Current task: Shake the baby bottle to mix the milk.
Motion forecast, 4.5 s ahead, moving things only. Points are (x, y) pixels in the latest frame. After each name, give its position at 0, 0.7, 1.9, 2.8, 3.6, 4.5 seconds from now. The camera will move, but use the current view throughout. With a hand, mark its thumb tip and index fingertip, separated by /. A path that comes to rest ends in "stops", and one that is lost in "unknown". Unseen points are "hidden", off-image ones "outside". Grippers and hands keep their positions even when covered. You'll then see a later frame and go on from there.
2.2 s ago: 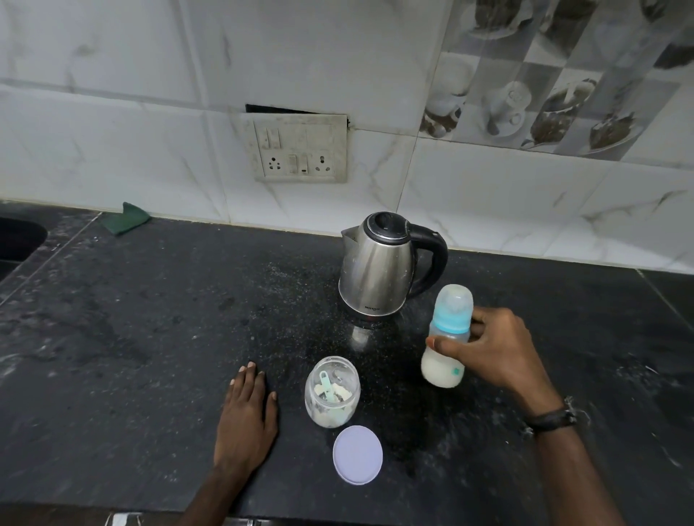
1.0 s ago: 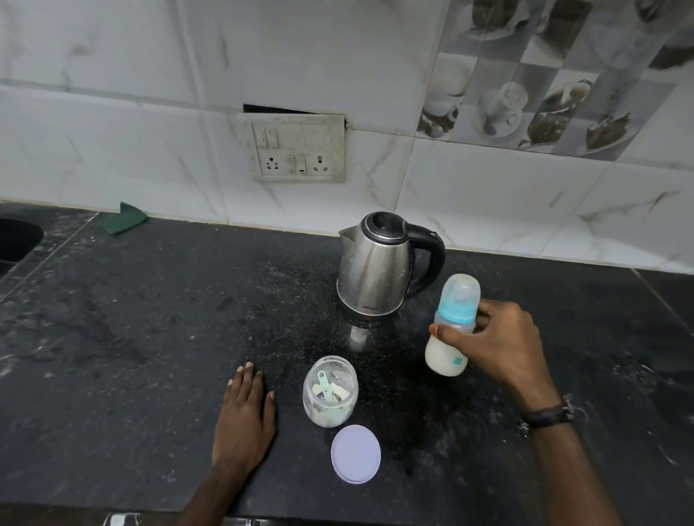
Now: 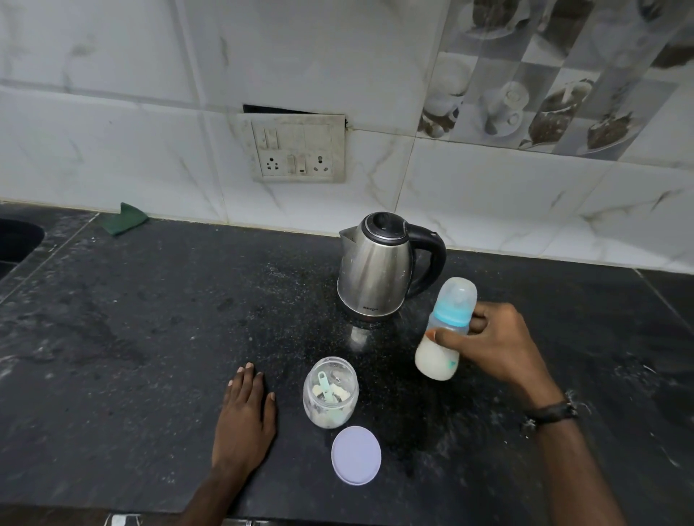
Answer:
baby bottle with blue collar: (446, 329) (457, 325) (452, 335) (451, 332) (451, 330) (465, 316)
right hand: (431, 335)/(445, 321) (434, 330)/(456, 317) (431, 341)/(448, 326) (434, 340)/(447, 325) (451, 313)/(455, 313) (454, 307)/(463, 308)

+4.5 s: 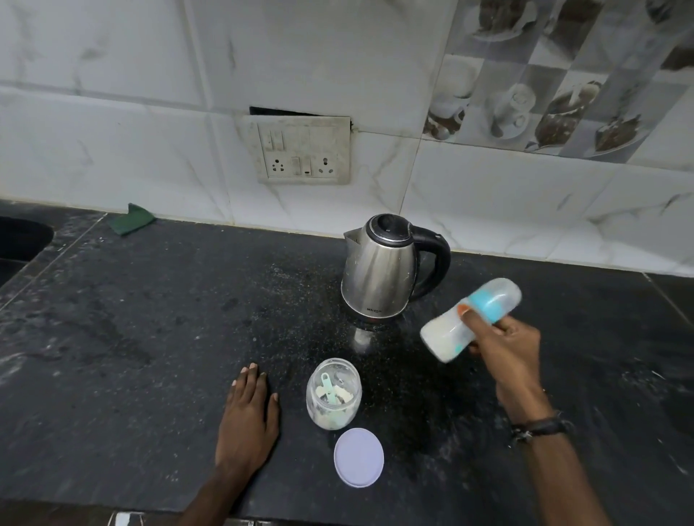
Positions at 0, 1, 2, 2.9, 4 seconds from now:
baby bottle with blue collar: (470, 320) (454, 340) (458, 341) (460, 342) (407, 325)
right hand: (458, 310)/(467, 311) (433, 344)/(451, 334) (440, 337)/(457, 326) (440, 341)/(456, 331) (389, 329)/(412, 319)

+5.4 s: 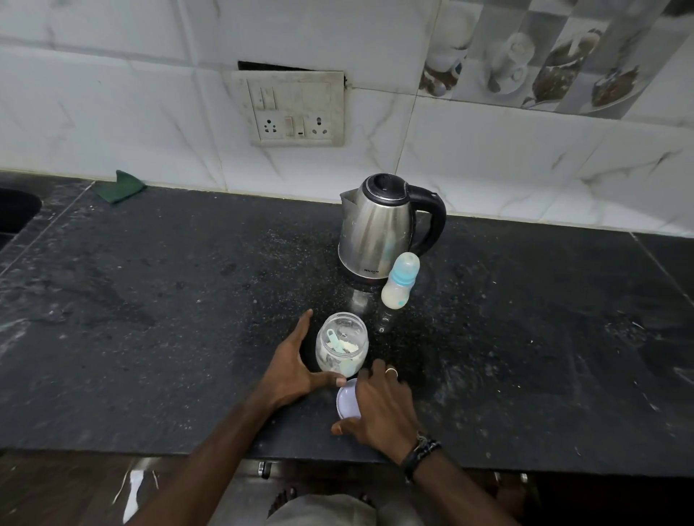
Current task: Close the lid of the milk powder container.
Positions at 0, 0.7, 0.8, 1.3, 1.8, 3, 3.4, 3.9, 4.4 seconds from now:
clear milk powder jar: (342, 345) (342, 345) (342, 345) (335, 353) (336, 354) (334, 353) (334, 354) (344, 324) (356, 283)
round lavender lid: (351, 401) (395, 308) (374, 309) (342, 334) (335, 329) (339, 334) (337, 332) (346, 306) (355, 268)
left hand: (347, 383)/(310, 311) (360, 385)/(327, 317) (360, 380)/(335, 320) (359, 375)/(331, 324) (361, 371)/(329, 325) (358, 375)/(342, 330) (357, 376)/(335, 324) (361, 335)/(342, 297) (373, 305)/(345, 260)
right hand: (333, 426)/(364, 380) (376, 318)/(405, 299) (360, 325)/(390, 315) (342, 356)/(325, 304) (321, 334)/(336, 315) (324, 350)/(342, 318) (319, 363)/(350, 341) (340, 316)/(369, 315) (362, 310)/(384, 320)

